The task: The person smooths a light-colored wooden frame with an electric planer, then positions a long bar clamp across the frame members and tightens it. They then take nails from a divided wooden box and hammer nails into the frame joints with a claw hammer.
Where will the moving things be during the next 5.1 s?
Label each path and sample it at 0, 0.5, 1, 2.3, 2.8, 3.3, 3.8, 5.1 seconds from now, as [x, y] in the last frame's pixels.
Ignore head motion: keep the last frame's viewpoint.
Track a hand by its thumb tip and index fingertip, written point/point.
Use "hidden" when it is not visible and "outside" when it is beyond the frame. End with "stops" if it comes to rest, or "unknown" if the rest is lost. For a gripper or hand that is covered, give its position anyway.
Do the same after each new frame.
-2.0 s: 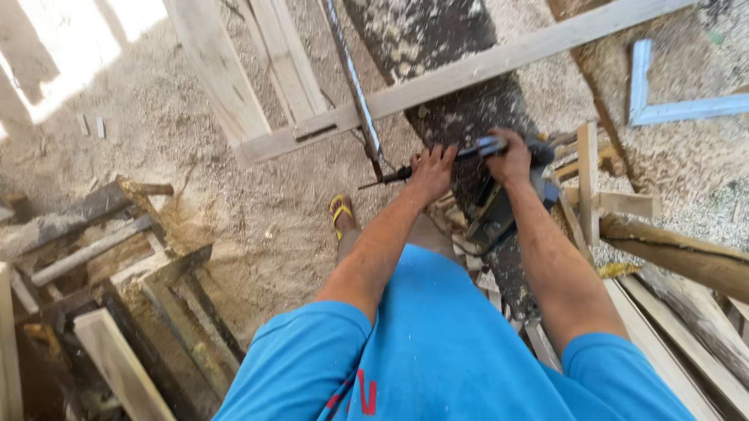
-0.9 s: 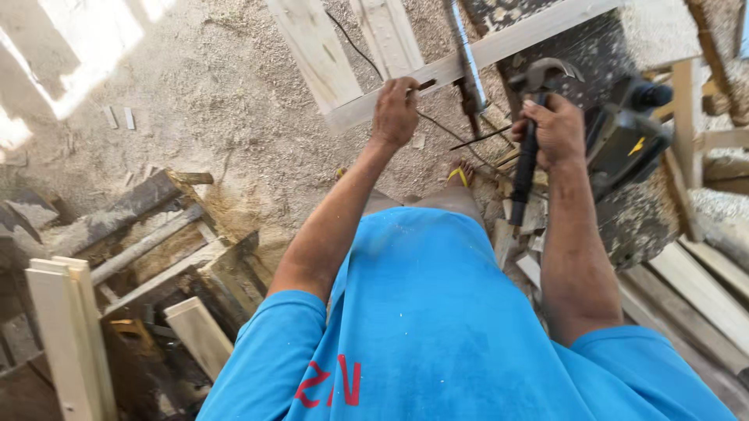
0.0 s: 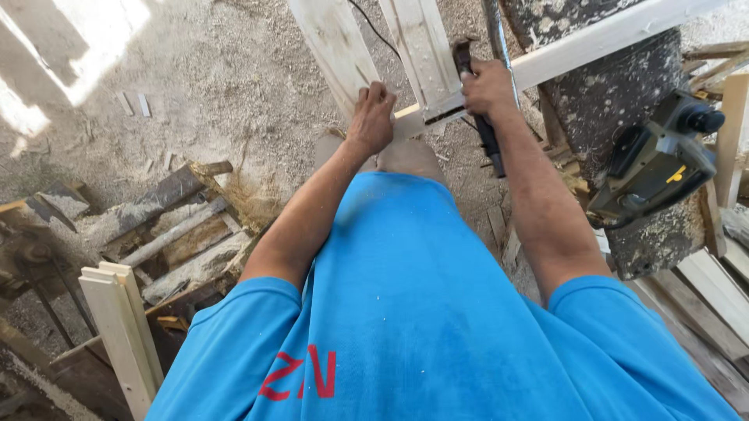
black claw hammer: [481, 103] [487, 95] [455, 94] outside outside outside outside outside
left hand: [390, 119]/[396, 96] [387, 121]/[396, 101] [350, 74]/[341, 55] outside outside outside outside outside
right hand: [464, 72]/[468, 60] [465, 76]/[468, 59] [441, 70]/[442, 47] outside outside outside outside outside

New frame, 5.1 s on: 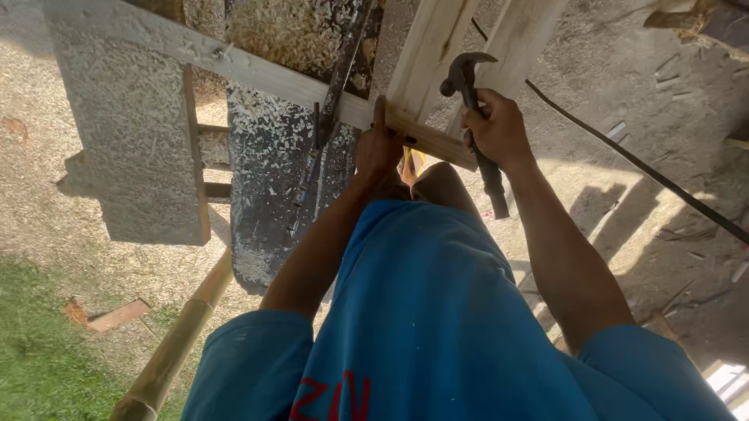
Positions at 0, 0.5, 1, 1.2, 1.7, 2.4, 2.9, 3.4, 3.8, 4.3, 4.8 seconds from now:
black claw hammer: [479, 126] [459, 140] [454, 77] [440, 49] [424, 32] [453, 116] [493, 194] [456, 196] [458, 187] [473, 191] [472, 197]
left hand: [403, 131]/[376, 97] [389, 149]/[366, 111] [395, 147]/[371, 106] [399, 139]/[376, 107] [406, 137]/[383, 108] [393, 128]/[373, 98] [389, 123]/[369, 95] [396, 116]/[361, 74] [392, 123]/[363, 75] [429, 144]/[398, 104] [438, 148]/[421, 127]
right hand: [466, 111]/[462, 107] [444, 129]/[448, 115] [434, 85]/[406, 63] [416, 52]/[385, 49] [413, 61]/[405, 64] [440, 112]/[443, 94] [478, 187]/[478, 178] [441, 195]/[428, 176] [434, 198]/[434, 180] [457, 190]/[455, 186] [452, 206]/[454, 199]

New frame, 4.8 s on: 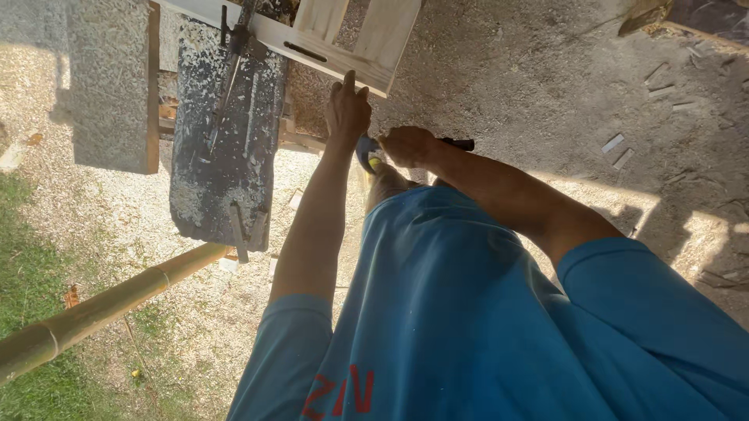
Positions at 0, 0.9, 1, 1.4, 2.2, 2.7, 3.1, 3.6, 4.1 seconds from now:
black claw hammer: [407, 146] [412, 142] [432, 135] [566, 36] outside outside outside outside outside
left hand: [365, 89]/[349, 69] [364, 86]/[352, 82] [386, 94]/[374, 100] [499, 11]/[485, 22] outside outside outside outside outside
right hand: [386, 153]/[391, 150] [399, 148]/[403, 144] [415, 141]/[420, 135] [543, 21]/[539, 28] outside outside outside outside outside

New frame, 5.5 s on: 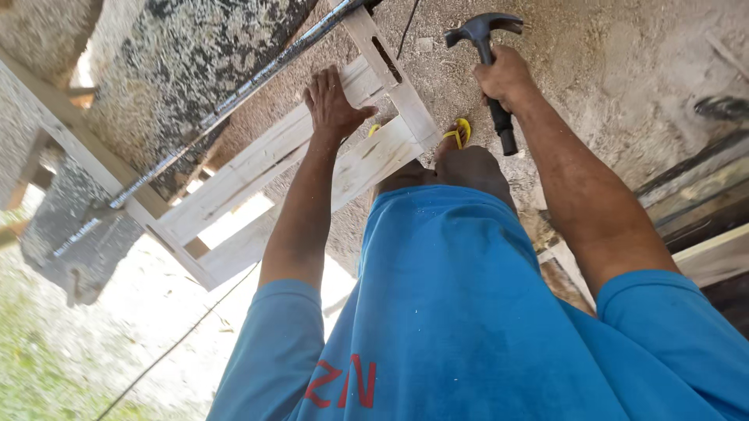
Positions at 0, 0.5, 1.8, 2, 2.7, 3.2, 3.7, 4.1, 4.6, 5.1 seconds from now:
black claw hammer: [494, 80] [443, 65] [706, 280] [748, 304] [701, 275] [705, 287] hidden hidden hidden hidden
left hand: [381, 106]/[328, 54] [401, 85]/[356, 67] [666, 200]/[673, 191] [671, 228]/[677, 219] [647, 245]/[641, 234] [541, 342]/[544, 332] [441, 411]/[444, 405] outside outside outside
right hand: [472, 66]/[481, 65] [433, 66]/[441, 62] [670, 244]/[670, 248] [708, 265]/[742, 286] [635, 246]/[658, 258] [535, 335]/[541, 343] [430, 393]/[431, 394] outside outside outside

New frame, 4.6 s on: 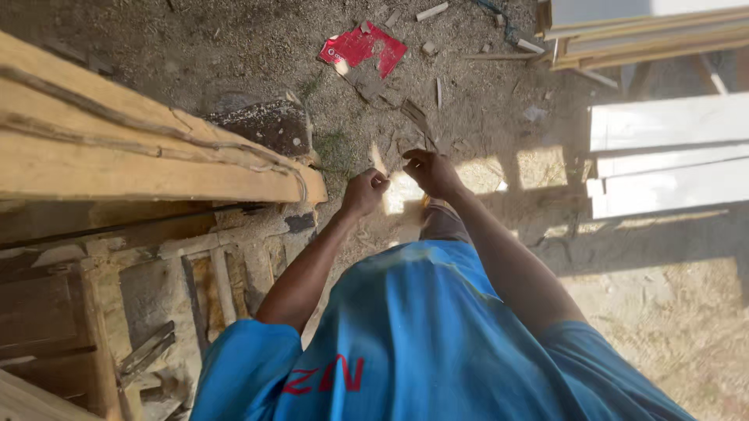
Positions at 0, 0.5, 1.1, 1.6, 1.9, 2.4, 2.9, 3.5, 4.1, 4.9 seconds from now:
left hand: [389, 180]/[385, 181] [385, 41]/[377, 43] outside outside outside outside outside outside outside outside
right hand: [406, 167]/[405, 158] [382, 26]/[380, 17] outside outside outside outside outside outside outside outside

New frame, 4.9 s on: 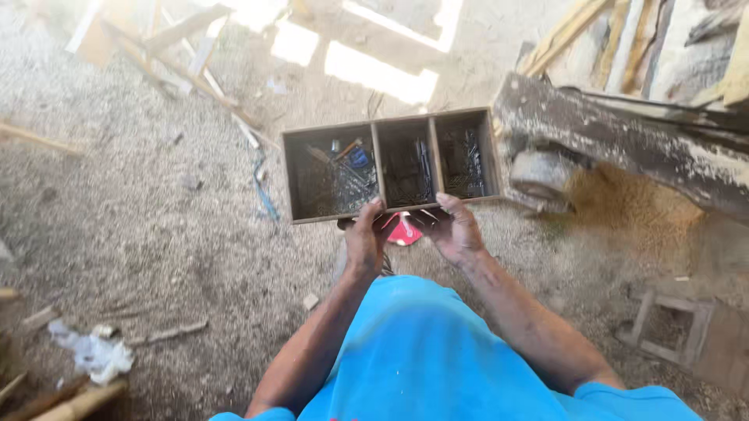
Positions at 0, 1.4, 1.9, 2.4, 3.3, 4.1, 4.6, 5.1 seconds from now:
divided wooden nail box: [392, 165] outside outside outside outside outside stops
left hand: [374, 199]/[382, 195] outside outside outside outside outside outside outside
right hand: [444, 201]/[430, 199] outside outside outside outside outside outside outside

